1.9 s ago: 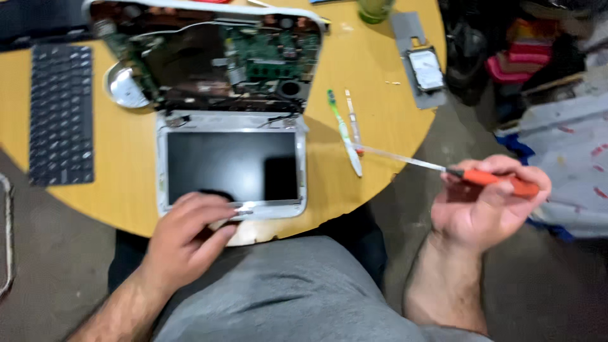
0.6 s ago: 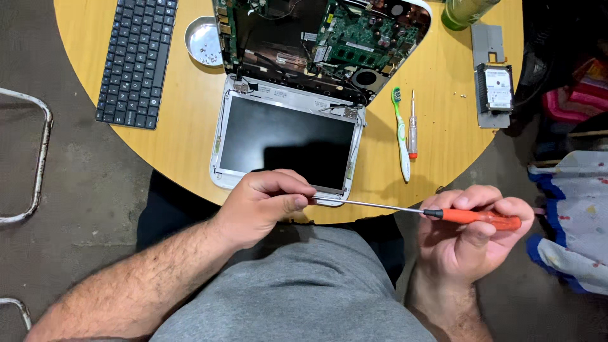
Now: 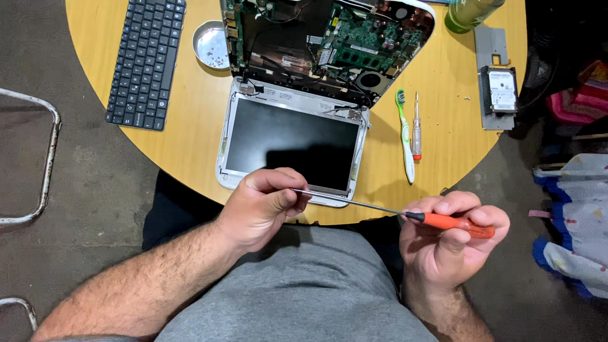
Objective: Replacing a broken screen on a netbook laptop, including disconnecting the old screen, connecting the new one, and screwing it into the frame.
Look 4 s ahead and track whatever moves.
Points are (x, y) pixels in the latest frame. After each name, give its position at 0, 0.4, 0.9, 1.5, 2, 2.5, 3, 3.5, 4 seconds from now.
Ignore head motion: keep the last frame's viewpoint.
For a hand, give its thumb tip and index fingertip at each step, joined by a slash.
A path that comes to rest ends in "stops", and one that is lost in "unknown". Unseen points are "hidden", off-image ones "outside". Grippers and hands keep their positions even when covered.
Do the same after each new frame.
long orange-handled screwdriver: (415, 218) (414, 225) (421, 225) (423, 222) (481, 179) (433, 138) (423, 130) (420, 129) (400, 101)
tiny metal screw: hidden (295, 189) (300, 203) (303, 194) (369, 141) (354, 120) (348, 116) (348, 115) (341, 105)
left hand: (294, 196)/(298, 187) (298, 196)/(301, 186) (306, 208)/(310, 201) (303, 209)/(306, 182) (248, 158)/(241, 140) (250, 156)/(245, 141) (250, 158)/(245, 143) stops
right hand: (459, 236)/(476, 218) (458, 252)/(480, 234) (468, 244)/(483, 223) (470, 244)/(487, 223) (524, 204)/(597, 202) (463, 151)/(521, 142) (450, 142)/(504, 131) (445, 140)/(498, 129) (431, 110)/(466, 89)

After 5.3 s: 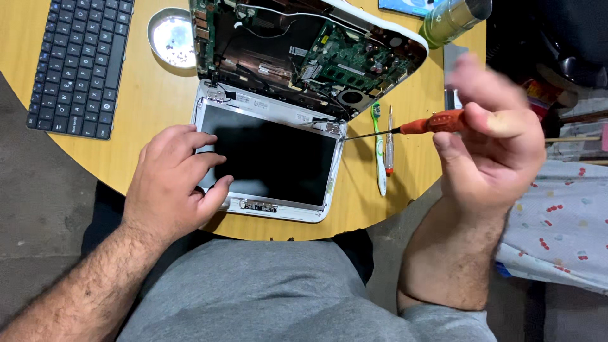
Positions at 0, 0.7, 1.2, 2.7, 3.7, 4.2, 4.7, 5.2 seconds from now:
right hand: (443, 133)/(472, 114) (430, 126)/(469, 114) (424, 133)/(473, 117) (441, 128)/(470, 117) (420, 125)/(469, 109) (419, 124)/(472, 108) (412, 128)/(466, 117) (413, 131)/(462, 115)

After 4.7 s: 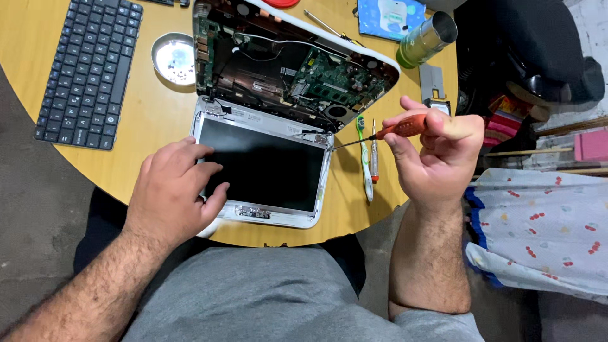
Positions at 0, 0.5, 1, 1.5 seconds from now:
long orange-handled screwdriver: (379, 136) (380, 138) (377, 139) (386, 151)
right hand: (390, 136)/(433, 124) (391, 137)/(429, 122) (386, 141)/(428, 128) (395, 156)/(430, 139)

